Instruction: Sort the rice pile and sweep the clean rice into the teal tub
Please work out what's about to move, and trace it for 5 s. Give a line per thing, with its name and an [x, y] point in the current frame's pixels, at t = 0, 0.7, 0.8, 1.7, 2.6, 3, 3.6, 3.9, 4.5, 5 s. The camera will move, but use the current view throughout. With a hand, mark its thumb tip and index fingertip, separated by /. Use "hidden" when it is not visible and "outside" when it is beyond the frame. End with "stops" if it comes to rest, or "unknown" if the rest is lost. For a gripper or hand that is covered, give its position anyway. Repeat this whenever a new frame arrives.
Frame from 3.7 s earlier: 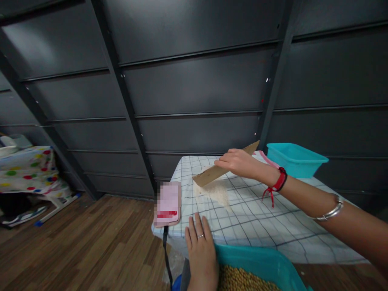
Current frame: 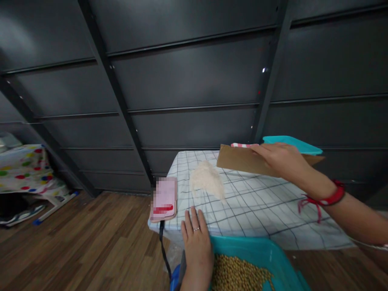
brown cardboard sheet: hidden [239, 165] [242, 165] [223, 157] [228, 162] [226, 154] [226, 162] [227, 153] [219, 161] [216, 154]

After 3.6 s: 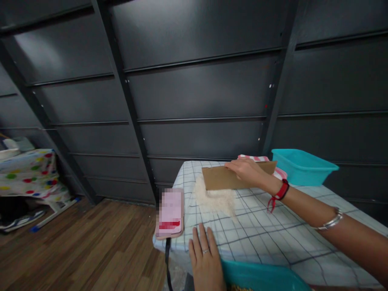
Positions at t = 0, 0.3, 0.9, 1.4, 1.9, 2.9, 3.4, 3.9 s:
brown cardboard sheet: [238, 176] [238, 167] [231, 175] [227, 167] [237, 181] [221, 163] [216, 165] [223, 169]
right hand: [235, 168]/[225, 169] [234, 158]/[224, 157] [228, 165]/[218, 166] [224, 160]/[216, 159] [237, 169]/[223, 172] [215, 158]/[210, 161] [210, 160]/[206, 161] [220, 161]/[213, 164]

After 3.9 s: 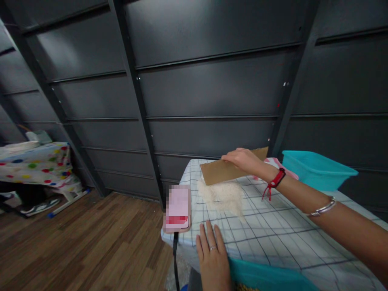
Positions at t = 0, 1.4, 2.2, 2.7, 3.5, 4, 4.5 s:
brown cardboard sheet: [234, 167] [255, 181] [260, 186] [258, 192] [256, 192] [255, 191] [261, 192]
right hand: [231, 160]/[223, 162] [252, 172]/[242, 174] [258, 177]/[246, 180] [260, 183]/[244, 187] [257, 184]/[243, 188] [255, 184]/[241, 187] [259, 184]/[244, 188]

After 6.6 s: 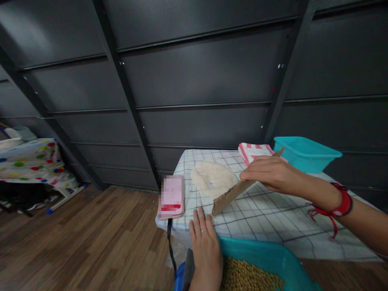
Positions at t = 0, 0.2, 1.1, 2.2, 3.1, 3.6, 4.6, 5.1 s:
brown cardboard sheet: [246, 184] [243, 183] [271, 188] [252, 165] [264, 171] [239, 156] [221, 169] [229, 160]
right hand: [252, 173]/[238, 181] [251, 172]/[236, 180] [289, 174]/[268, 179] [232, 159]/[232, 151] [253, 155]/[248, 158] [224, 151]/[223, 144] [213, 154]/[212, 157] [222, 148]/[219, 149]

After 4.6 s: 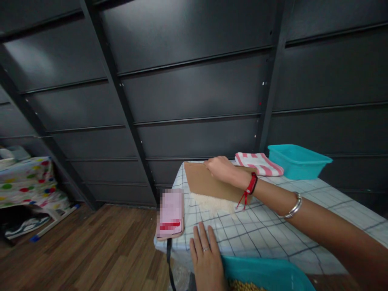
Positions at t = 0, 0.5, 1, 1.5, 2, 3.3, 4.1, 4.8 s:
brown cardboard sheet: [218, 182] [226, 172] [233, 175] [242, 193] [268, 217] hidden [242, 174] [242, 174]
pile of white rice: [212, 200] [213, 195] [214, 195] [209, 186] stops
teal tub with soybeans: [263, 277] [263, 277] [263, 277] [263, 277] [263, 277] [263, 277] outside [259, 252]
left hand: [206, 249]/[208, 227] [207, 248]/[208, 227] [206, 250]/[208, 227] [206, 253]/[208, 228] [205, 253]/[206, 227] [206, 252]/[208, 225] [206, 260]/[209, 232] [204, 200]/[218, 181]
right hand: [210, 167]/[209, 170] [218, 160]/[215, 161] [223, 160]/[220, 162] [240, 187]/[227, 186] [273, 211]/[258, 218] unknown

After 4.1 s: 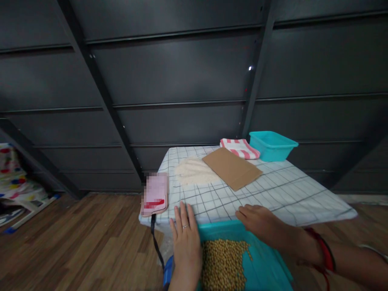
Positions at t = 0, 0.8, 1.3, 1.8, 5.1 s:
teal tub with soybeans: [233, 259] [221, 210] [222, 183] [220, 184] hidden
left hand: [186, 227]/[190, 206] [183, 177]/[198, 161] [188, 166]/[199, 159] [192, 171]/[188, 162] [284, 138]/[280, 136]
right hand: [248, 221]/[239, 223] [241, 175]/[234, 180] [234, 163]/[230, 169] unknown

